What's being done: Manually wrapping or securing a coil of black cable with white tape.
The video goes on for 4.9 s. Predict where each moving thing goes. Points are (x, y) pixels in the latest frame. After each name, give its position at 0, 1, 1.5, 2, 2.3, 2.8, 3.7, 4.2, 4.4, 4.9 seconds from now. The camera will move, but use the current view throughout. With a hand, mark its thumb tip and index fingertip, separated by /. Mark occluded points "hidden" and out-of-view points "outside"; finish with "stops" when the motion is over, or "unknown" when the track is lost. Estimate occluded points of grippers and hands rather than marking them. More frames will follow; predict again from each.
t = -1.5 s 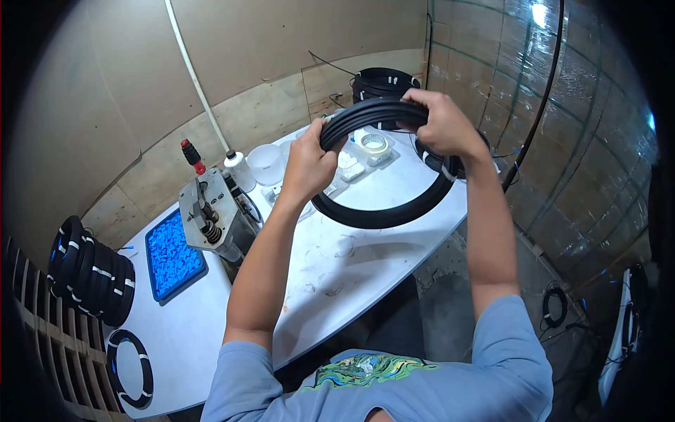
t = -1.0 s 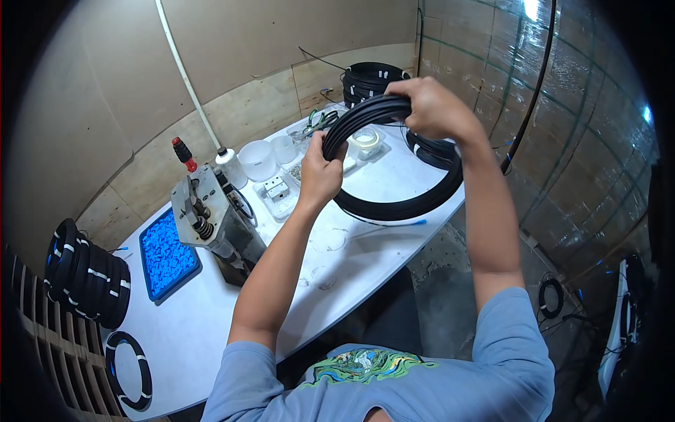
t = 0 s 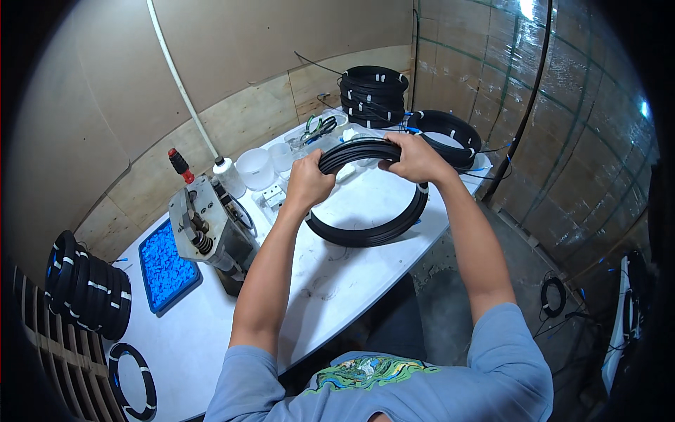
left hand: (337, 167)/(325, 167) (354, 164)/(344, 155) (356, 164)/(341, 157) (347, 161)/(335, 154) (350, 162)/(346, 145) (355, 162)/(348, 141) (357, 162)/(348, 145) (347, 164)/(336, 153) (349, 163)/(337, 155) (341, 190)/(341, 172)
right hand: (384, 168)/(385, 151) (384, 163)/(379, 149) (384, 160)/(380, 145) (384, 164)/(375, 147) (383, 159)/(360, 134) (374, 158)/(366, 137) (382, 160)/(366, 138) (383, 163)/(365, 140) (384, 163)/(366, 139) (387, 146)/(385, 144)

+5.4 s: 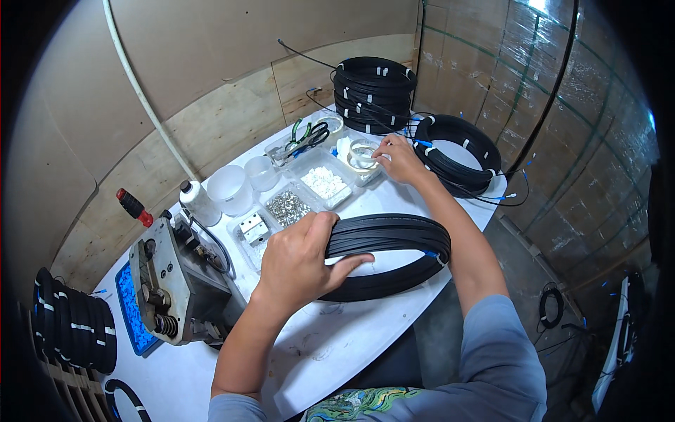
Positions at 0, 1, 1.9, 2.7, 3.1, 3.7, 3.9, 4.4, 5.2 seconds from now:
left hand: (360, 252)/(337, 223) (357, 209)/(343, 170) (365, 209)/(352, 170) (369, 198)/(351, 159) (374, 200)/(353, 157) (366, 201)/(352, 165) (368, 204)/(354, 165) (370, 201)/(357, 163) (368, 189)/(342, 162)
right hand: (380, 163)/(375, 160) (367, 186)/(363, 174) (365, 180)/(362, 168) (373, 172)/(371, 163) (375, 173)/(372, 164) (370, 173)/(369, 164) (369, 173)/(366, 163) (374, 172)/(372, 162) (377, 166)/(375, 157)

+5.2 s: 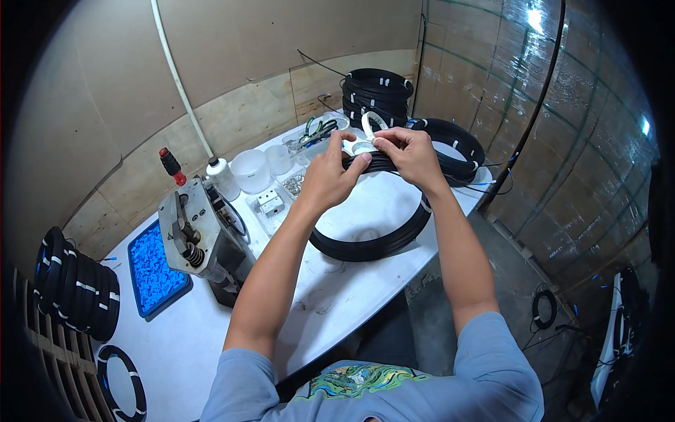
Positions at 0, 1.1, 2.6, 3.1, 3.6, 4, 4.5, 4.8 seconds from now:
thin roll of white tape: (376, 129) (390, 152) (391, 173) (369, 197) (370, 210) (372, 212) (362, 204) (362, 207)
left hand: (369, 156)/(351, 138) (350, 153)/(346, 155) (358, 177)/(366, 155) (350, 172)/(351, 152) (355, 171)/(356, 154) (350, 170)/(352, 152) (351, 172)/(348, 157) (356, 156)/(350, 162)
right hand: (376, 141)/(375, 137) (385, 155)/(380, 146) (392, 138)/(395, 143) (371, 184)/(378, 192) (364, 181)/(365, 182) (365, 177)/(365, 185) (361, 174)/(357, 180) (359, 175)/(357, 182)

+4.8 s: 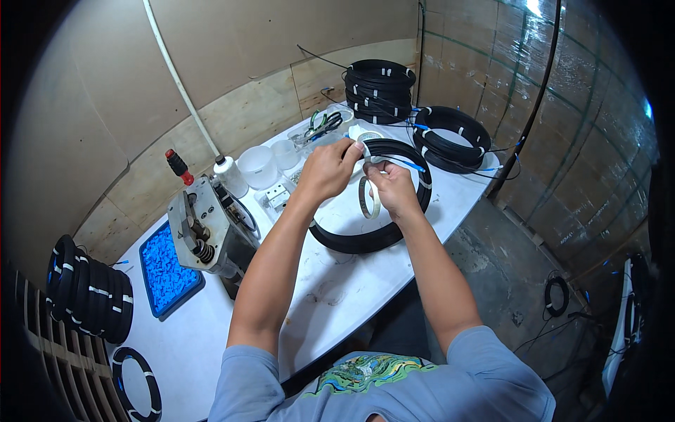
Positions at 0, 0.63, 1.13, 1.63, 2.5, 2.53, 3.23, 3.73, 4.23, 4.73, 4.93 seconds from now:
thin roll of white tape: (369, 197) (371, 197) (369, 193) (362, 175) (366, 131) (365, 131) (390, 176) (374, 187) (385, 187) (387, 187) (391, 181)
left hand: (360, 146)/(354, 153) (371, 162)/(361, 140) (371, 162)/(357, 143) (364, 163)/(352, 151) (362, 164)/(350, 157) (362, 164)/(350, 157) (357, 160)/(350, 153) (361, 164)/(363, 143) (366, 160)/(366, 144) stops
right hand: (364, 165)/(363, 173) (367, 168)/(367, 175) (365, 166)/(364, 172) (372, 184)/(372, 173) (358, 133)/(354, 125) (358, 131)/(355, 123) (385, 209)/(397, 171) (367, 168)/(379, 172) (382, 157)/(378, 170) (386, 154)/(378, 165) (389, 149)/(381, 159)

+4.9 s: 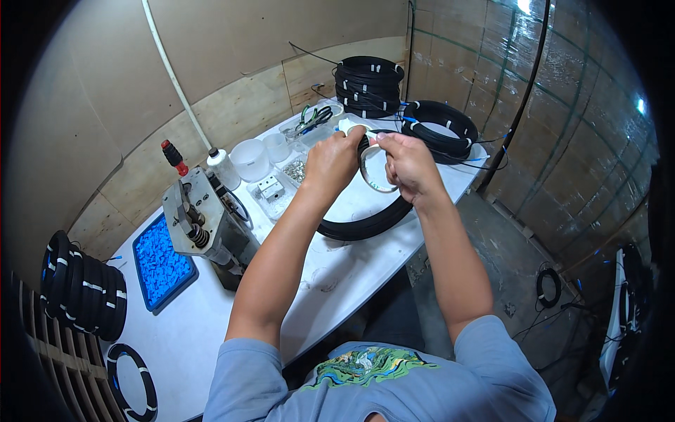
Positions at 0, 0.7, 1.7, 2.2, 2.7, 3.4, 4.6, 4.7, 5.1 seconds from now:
coil of black cable: (366, 185) (365, 185) (355, 185) (359, 186) (343, 158) (342, 144) (364, 179) stops
thin roll of white tape: (380, 169) hidden hidden (361, 130) stops
left hand: (355, 146)/(356, 135) (361, 151)/(356, 133) (346, 150)/(327, 147) (340, 157)/(328, 150) (291, 153)/(292, 159) (292, 167)/(295, 177) (331, 159)/(328, 141) (332, 156)/(330, 141) (341, 152)/(338, 140)
right hand: (378, 136)/(370, 146) (367, 168)/(370, 170) (393, 153)/(395, 134) (378, 151)/(380, 135) (447, 119)/(456, 109) (394, 161)/(400, 156) (406, 166)/(412, 143) (406, 165)/(410, 145) (407, 162)/(410, 148)

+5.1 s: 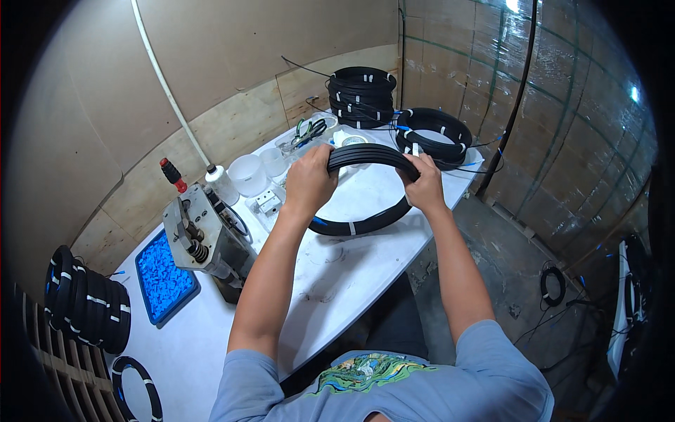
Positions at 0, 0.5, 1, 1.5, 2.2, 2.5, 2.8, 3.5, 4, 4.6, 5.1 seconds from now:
left hand: (334, 164)/(331, 153) (337, 160)/(327, 155) (335, 159)/(326, 154) (337, 165)/(327, 155) (330, 163)/(324, 151) (336, 168)/(332, 150) (322, 172)/(330, 149) (338, 165)/(331, 156) (341, 164)/(335, 152) (335, 163)/(336, 147) (319, 167)/(336, 141)
right hand: (401, 171)/(403, 156) (393, 165)/(397, 155) (383, 158)/(384, 142) (372, 160)/(377, 147) (374, 158)/(376, 145) (377, 157)/(379, 145) stops

